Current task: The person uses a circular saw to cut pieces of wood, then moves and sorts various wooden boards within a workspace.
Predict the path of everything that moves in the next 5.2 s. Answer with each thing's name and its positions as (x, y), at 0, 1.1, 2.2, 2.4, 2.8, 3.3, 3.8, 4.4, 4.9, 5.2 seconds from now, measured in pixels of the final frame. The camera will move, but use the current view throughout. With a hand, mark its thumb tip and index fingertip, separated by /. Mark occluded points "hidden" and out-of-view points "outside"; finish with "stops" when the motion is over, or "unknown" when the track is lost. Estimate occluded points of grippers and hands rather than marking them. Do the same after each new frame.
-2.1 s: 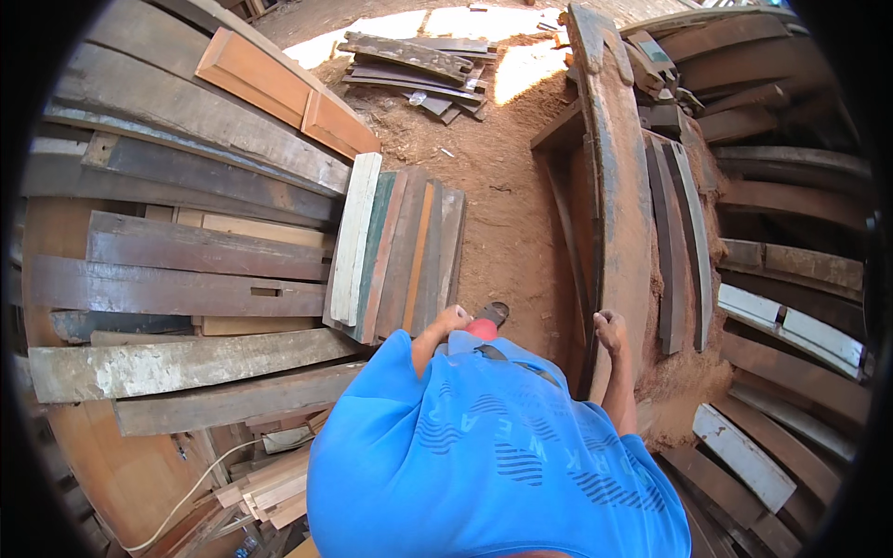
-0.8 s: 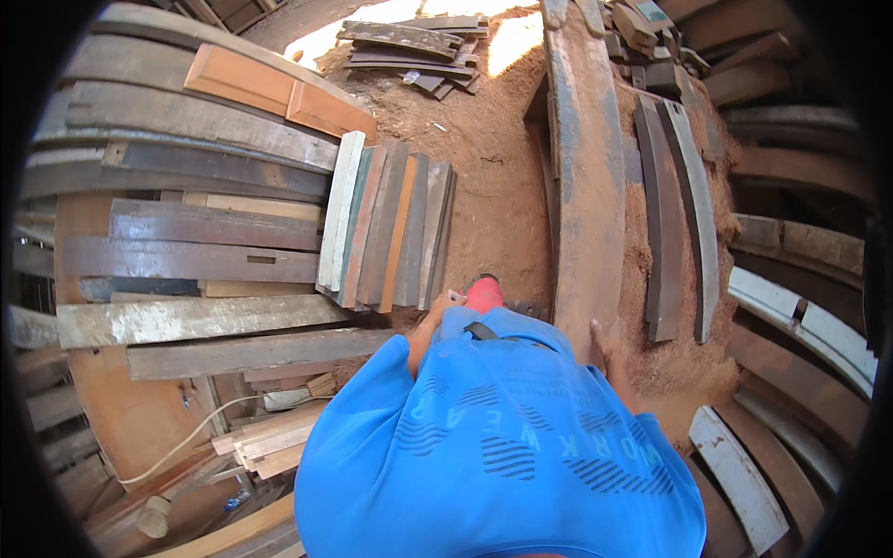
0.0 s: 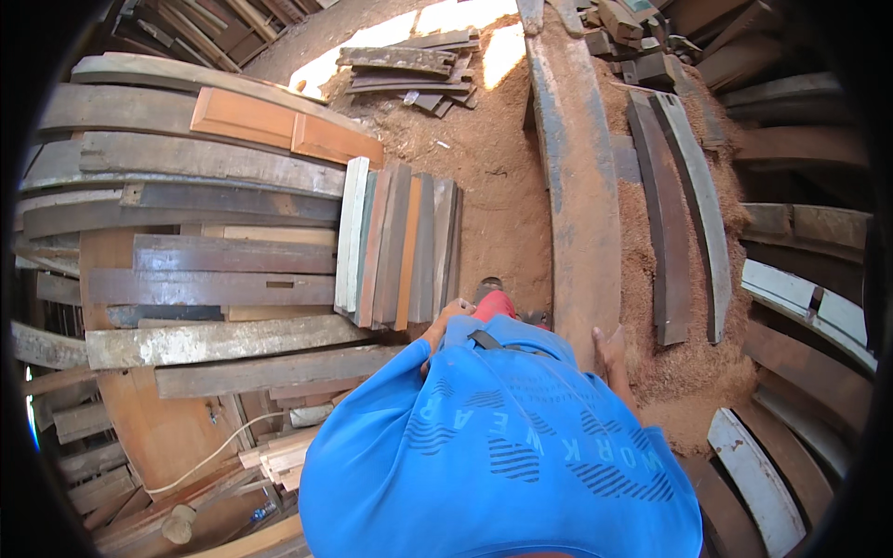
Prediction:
left hand: (476, 310)/(470, 311) (435, 219)/(432, 225) (486, 143)/(461, 155) (484, 140)/(453, 153) (477, 138)/(443, 144) stops
right hand: (596, 331)/(608, 320) (604, 243)/(637, 239) (531, 3)/outside outside outside outside outside outside stops

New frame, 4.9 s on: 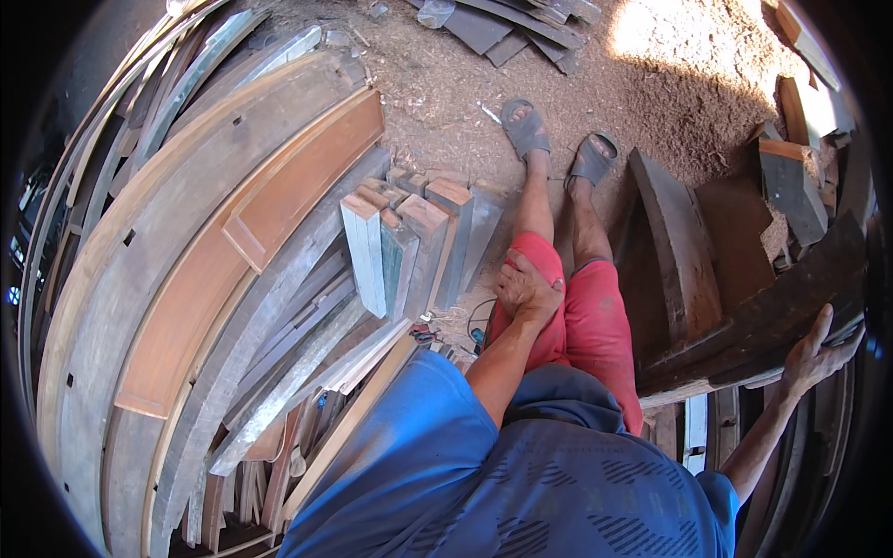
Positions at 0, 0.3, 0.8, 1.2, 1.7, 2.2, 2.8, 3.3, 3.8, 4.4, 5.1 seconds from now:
left hand: (556, 283)/(506, 252) (555, 282)/(506, 251) (555, 281)/(506, 250) (556, 281)/(506, 250) (555, 280)/(506, 250) (546, 267)/(495, 241) (501, 223)/(489, 196) (503, 179)/(497, 144) (582, 219)/(579, 177) (579, 295)/(573, 263) (566, 195)/(546, 164)
right hand: (828, 305)/(859, 316) (828, 306)/(858, 316) (825, 307)/(856, 317) (826, 305)/(857, 316) (827, 306)/(857, 317) (822, 297)/(863, 314) (763, 279)/(815, 277) (593, 311)/(586, 307) (601, 335)/(600, 325) (678, 371)/(694, 357) (815, 321)/(849, 334)

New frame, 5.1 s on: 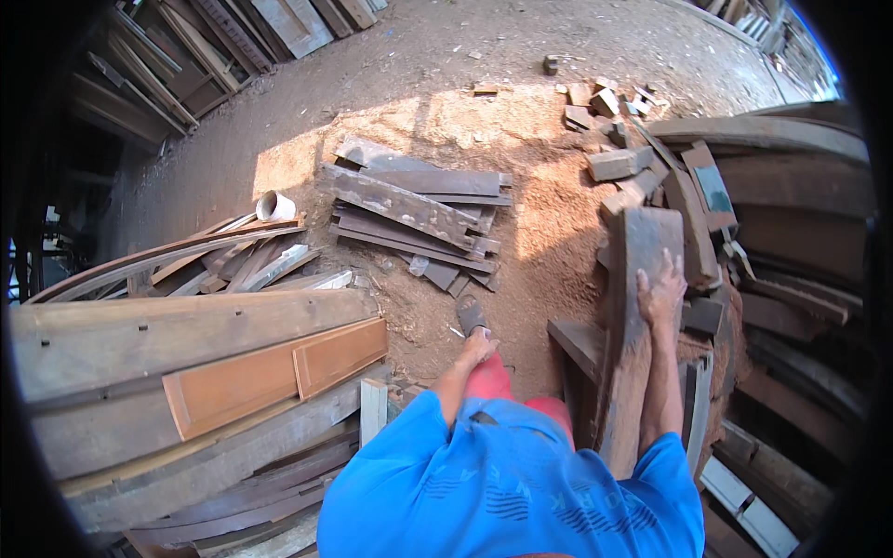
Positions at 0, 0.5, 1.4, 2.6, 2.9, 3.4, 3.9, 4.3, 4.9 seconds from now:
weathered gray plank with notched ends: (399, 205) (399, 205) (406, 213) (424, 206) (424, 206) (429, 214) (459, 210) (476, 236) (508, 276)
left hand: (497, 340)/(484, 332) (434, 262)/(421, 270) (420, 228)/(421, 234) (464, 294)/(449, 299) (442, 259)/(418, 266) (432, 224)/(423, 230) (458, 210)/(454, 212) (462, 220)/(466, 225) (505, 284)/(502, 283)
right hand: (641, 275)/(670, 251) (640, 236)/(664, 217) (642, 231)/(669, 220) (638, 235)/(662, 217) (640, 232)/(663, 217) (644, 228)/(670, 218) (633, 233)/(658, 214) (624, 231)/(652, 212) (626, 229)/(653, 213)

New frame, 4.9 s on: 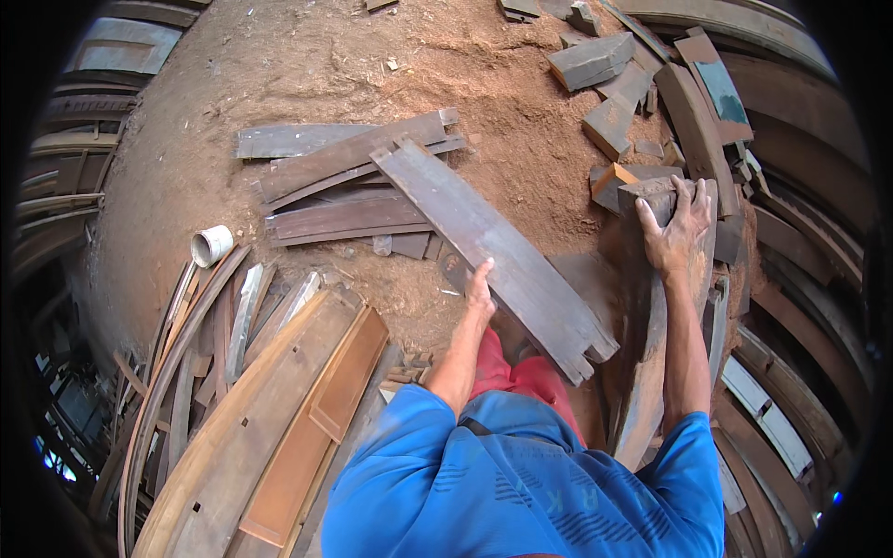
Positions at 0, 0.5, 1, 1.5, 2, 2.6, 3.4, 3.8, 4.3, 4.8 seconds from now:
weathered gray plank with notched ends: (491, 251) (487, 261) (525, 296) (507, 291) (499, 295) (513, 321) (571, 373) (700, 395) (728, 376) (667, 392)
left hand: (490, 262)/(484, 251) (493, 272)/(481, 264) (514, 292)/(520, 287) (502, 290)/(502, 283) (492, 297)/(507, 291) (454, 293)/(484, 286) (514, 355)/(548, 316) (647, 470)/(703, 400) (674, 465)/(734, 385) (638, 422)/(686, 356)
right hand: (642, 203)/(678, 177) (639, 201)/(675, 174) (638, 192)/(674, 168) (533, 263)/(549, 223) (515, 310)/(542, 297) (552, 361)/(577, 331) (617, 434)/(643, 405) (670, 434)/(695, 418) (666, 426)/(703, 418) (655, 440)/(687, 415)

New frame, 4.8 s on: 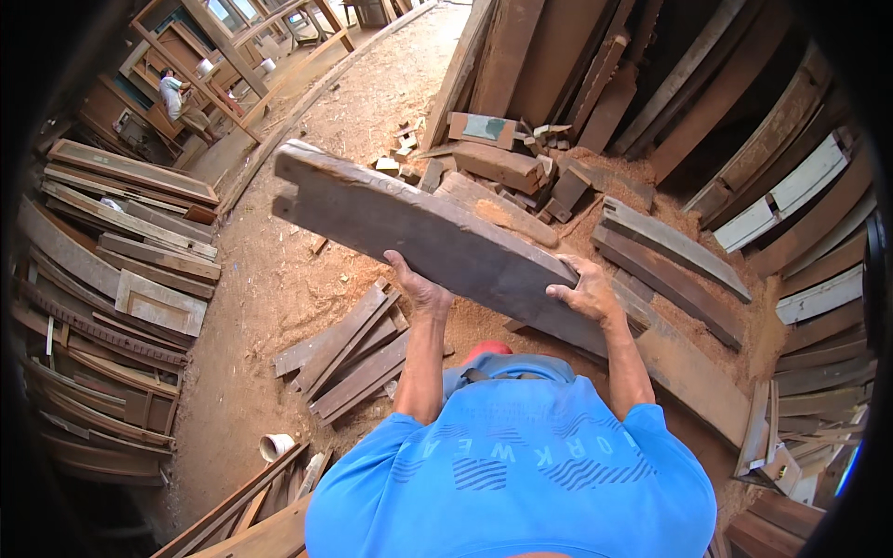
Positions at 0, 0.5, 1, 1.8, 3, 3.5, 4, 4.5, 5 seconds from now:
weathered gray plank with notched ends: (453, 251) (526, 314) (599, 304) (617, 311) (620, 314) (672, 351) (692, 379) (684, 373) (683, 372)
left hand: (386, 254)/(414, 226) (487, 291)/(496, 293) (570, 306)/(564, 317) (589, 334)/(622, 295) (588, 321)/(630, 299) (642, 367)/(676, 345) (668, 390)/(700, 368) (673, 393)/(707, 369) (678, 397)/(713, 371)
right hand: (548, 294)/(558, 260) (584, 346)/(592, 347) (640, 318)/(654, 307) (663, 385)/(681, 377) (673, 373)/(672, 377) (717, 404)/(718, 411) (730, 439)/(731, 440) (726, 418)/(726, 419) (728, 420)/(727, 423)

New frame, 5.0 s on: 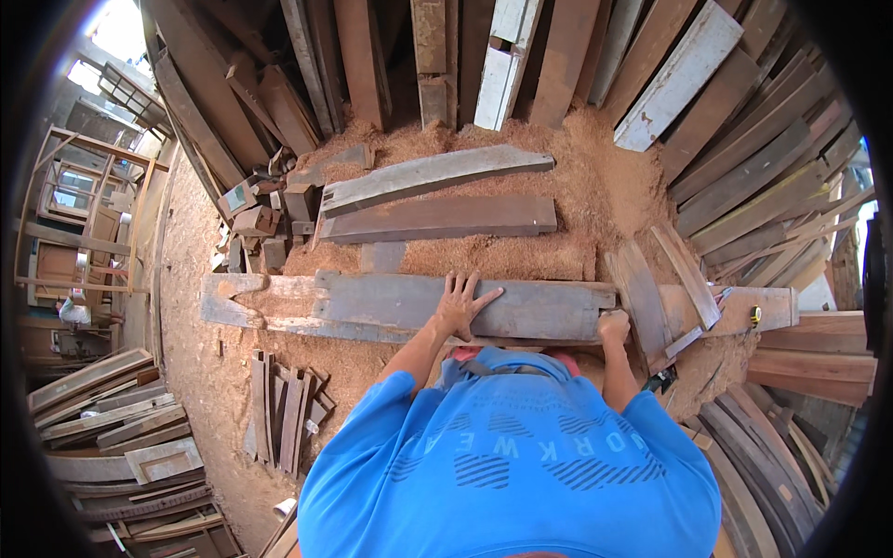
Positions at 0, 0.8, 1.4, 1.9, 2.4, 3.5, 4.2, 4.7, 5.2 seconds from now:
yellow tape measure: (755, 314) (755, 314) (755, 314) (741, 318) (711, 280) (547, 331) (567, 315) (598, 314) (563, 341)
left hand: (468, 341)/(501, 289) (446, 337)/(475, 289) (522, 330)/(489, 294) (528, 334)/(494, 305) (559, 334)/(530, 299) (373, 314)/(369, 316) (447, 329)/(422, 296) (450, 327)/(434, 296) (449, 328)/(426, 295)
right hand: (604, 313)/(609, 316) (672, 312)/(675, 315) (736, 323)/(752, 327) (734, 321)/(742, 318) (715, 277)/(702, 273) (547, 338)/(540, 319) (560, 325)/(557, 304) (593, 325)/(591, 301) (557, 353)/(552, 332)

